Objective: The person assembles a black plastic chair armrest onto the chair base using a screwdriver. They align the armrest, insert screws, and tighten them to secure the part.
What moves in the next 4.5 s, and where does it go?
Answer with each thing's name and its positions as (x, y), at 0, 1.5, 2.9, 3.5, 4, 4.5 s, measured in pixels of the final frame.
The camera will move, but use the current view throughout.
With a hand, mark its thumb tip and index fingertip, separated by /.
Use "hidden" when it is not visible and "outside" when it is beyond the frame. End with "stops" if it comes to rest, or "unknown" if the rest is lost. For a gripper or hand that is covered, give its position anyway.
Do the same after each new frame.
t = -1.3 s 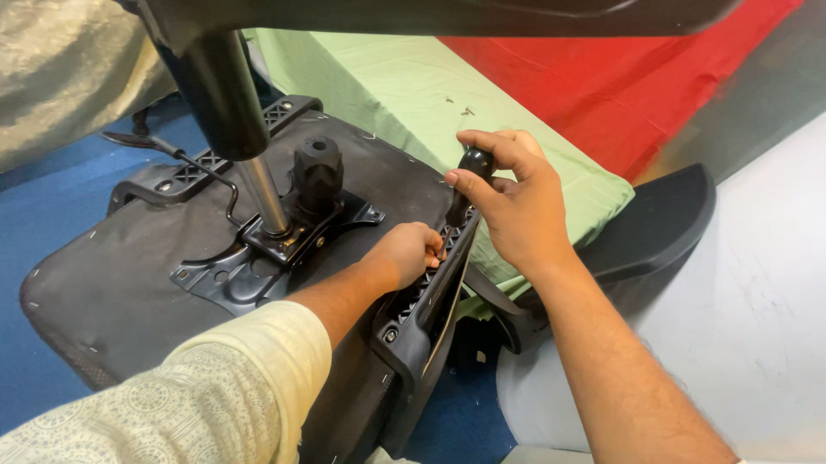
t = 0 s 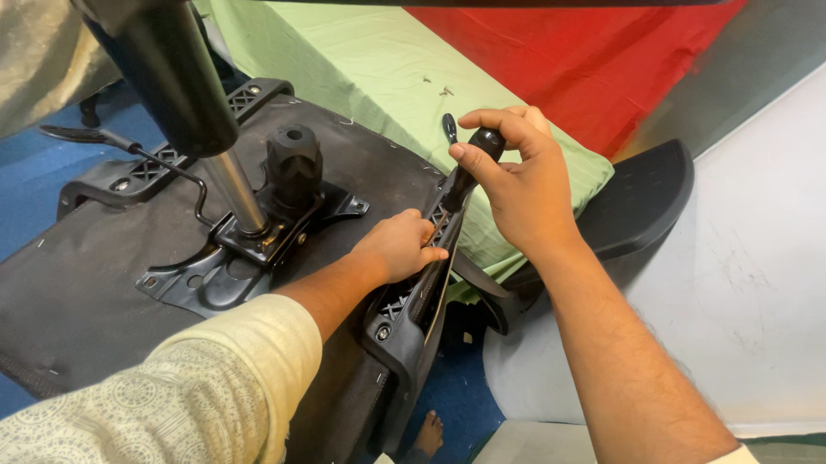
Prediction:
large black-handled screwdriver: (469, 171) (464, 179) (512, 182) (522, 218) (535, 218) (535, 154)
long metal screw: hidden (420, 246) (365, 226) (357, 246) (353, 254) (349, 261)
left hand: (445, 255)/(423, 249) (421, 257)/(422, 245) (380, 235)/(361, 231) (364, 254)/(362, 245) (405, 246)/(403, 234) (446, 244)/(441, 220)
right hand: (453, 151)/(459, 124) (466, 173)/(482, 112) (530, 153)/(574, 107) (543, 195)/(588, 163) (551, 201)/(600, 176) (546, 133)/(581, 101)

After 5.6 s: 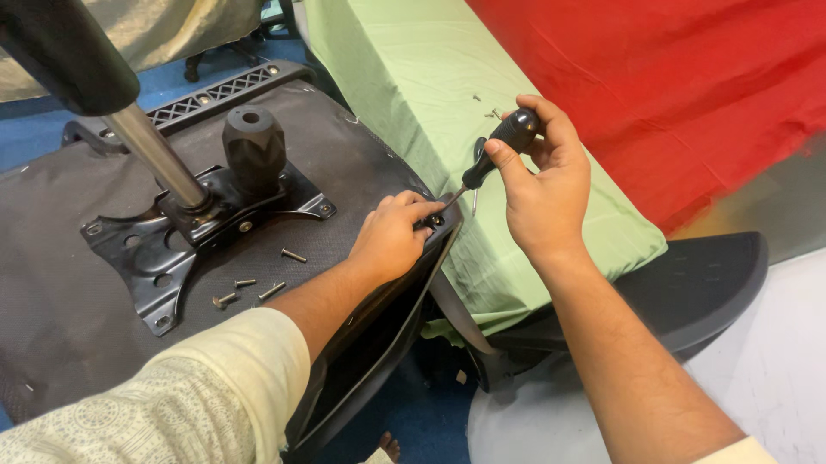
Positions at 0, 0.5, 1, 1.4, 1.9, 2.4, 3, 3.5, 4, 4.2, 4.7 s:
large black-handled screwdriver: (488, 161) (489, 165) (483, 171) (482, 155) (478, 155) (461, 149) (452, 150) (462, 150) (456, 148) (460, 151) (459, 144)
left hand: (427, 232)/(442, 207) (427, 235)/(441, 213) (465, 198)/(466, 163) (481, 182)/(482, 162) (480, 194)/(472, 171) (469, 174)/(475, 153) (463, 178)/(464, 149) (471, 187)/(462, 150) (454, 177)/(460, 150) (459, 184)/(457, 158) (445, 173)/(460, 153)
right hand: (488, 145)/(518, 101) (498, 141)/(510, 112) (491, 125)/(512, 114) (478, 124)/(495, 115) (460, 137)/(497, 96) (442, 129)/(458, 94) (441, 134)/(451, 94) (452, 126)/(469, 97) (458, 126)/(457, 91) (451, 121)/(463, 99) (462, 119)/(461, 92)

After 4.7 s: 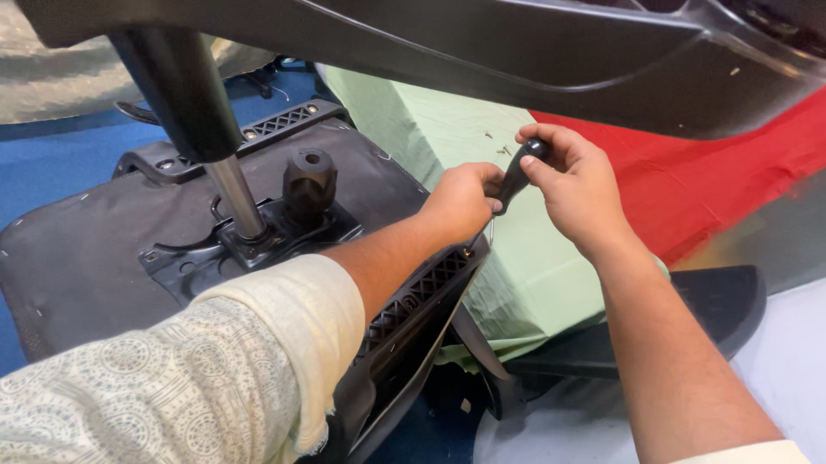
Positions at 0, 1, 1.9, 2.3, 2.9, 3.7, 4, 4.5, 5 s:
large black-handled screwdriver: (514, 179) (520, 191) (509, 182) (516, 189) (516, 192) (516, 198) (514, 195) (513, 198) (508, 195)
left hand: (496, 205)/(509, 187) (509, 226)/(501, 202) (503, 212)/(510, 191) (509, 226)/(495, 201) (514, 228)/(499, 205) (509, 228)/(499, 204) (507, 226)/(502, 202) (495, 241)/(492, 221) (490, 233)/(493, 229)
right hand: (524, 158)/(521, 135) (519, 170)/(532, 134) (520, 164)/(526, 125) (516, 169)/(527, 135) (519, 172)/(521, 136) (521, 180)/(527, 142) (538, 173)/(527, 142) (531, 182)/(539, 134) (514, 173)/(518, 146)

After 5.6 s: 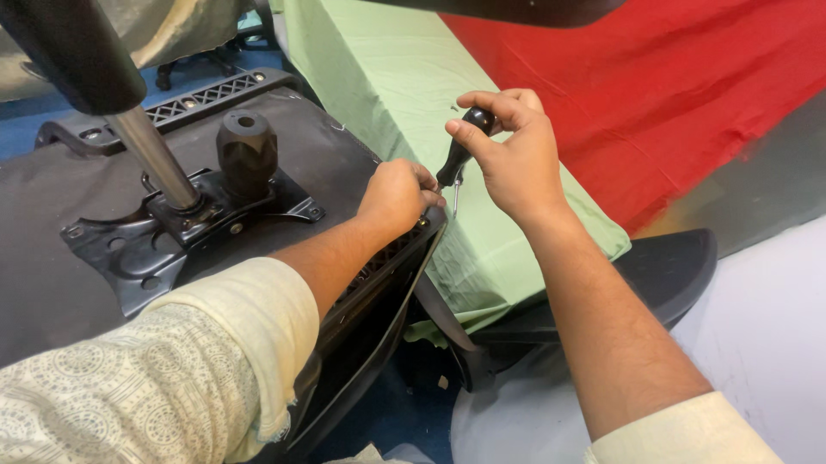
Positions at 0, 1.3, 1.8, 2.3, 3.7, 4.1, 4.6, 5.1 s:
left hand: (441, 204)/(435, 194) (438, 218)/(435, 209) (434, 203)/(440, 201) (441, 208)/(436, 199) (427, 216)/(428, 207) (427, 214)/(427, 206) (430, 207)/(438, 200) (437, 213)/(436, 205)
right hand: (453, 132)/(461, 105) (447, 130)/(455, 102) (474, 126)/(468, 88) (481, 122)/(474, 83) (485, 124)/(486, 106) (471, 124)/(473, 112) (480, 119)/(478, 114) (477, 141)/(474, 133)

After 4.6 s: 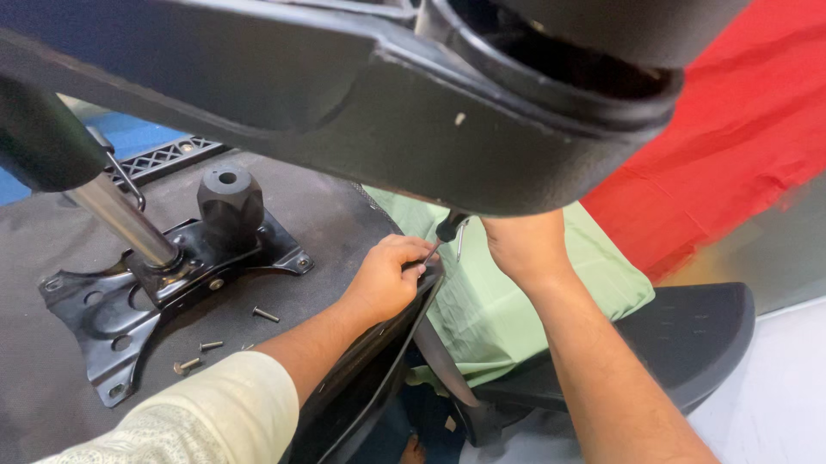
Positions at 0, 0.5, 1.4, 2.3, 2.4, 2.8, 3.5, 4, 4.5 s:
large black-handled screwdriver: (449, 227) (449, 233) (452, 225) (458, 215) (455, 216) (467, 215) (461, 217) (462, 211) (463, 218)
left hand: (421, 267)/(431, 259) (429, 273)/(429, 264) (427, 268)/(426, 259) (404, 270)/(429, 262) (404, 271)/(429, 263) (406, 268)/(424, 260) (427, 269)/(424, 262) (420, 263)/(432, 249) (414, 261)/(429, 257)
right hand: (471, 188)/(469, 181) (469, 208)/(467, 198) (467, 187)/(471, 177) (471, 189)/(470, 151) (456, 188)/(470, 165) (491, 188)/(481, 155) (462, 185)/(472, 158) (475, 191)/(467, 156) (481, 194)/(485, 148)

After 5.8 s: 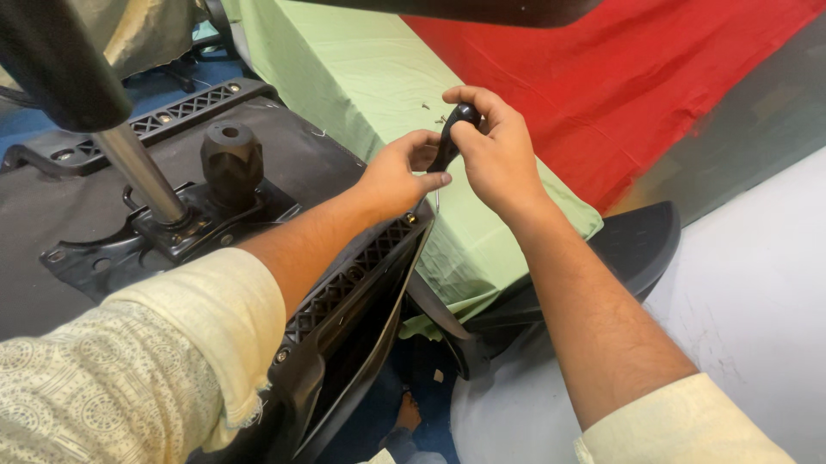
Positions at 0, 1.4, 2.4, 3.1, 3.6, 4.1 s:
large black-handled screwdriver: (447, 148) (439, 162) (438, 162) (436, 162) (445, 155) (451, 149)
left hand: (447, 182)/(444, 153) (441, 194)/(439, 181) (441, 191)/(433, 168) (436, 196)/(416, 173) (444, 196)/(430, 174) (444, 189)/(442, 165)
right hand: (459, 129)/(448, 100) (433, 142)/(437, 98) (446, 138)/(442, 106) (435, 136)/(432, 98) (443, 125)/(444, 91) (468, 128)/(455, 90)

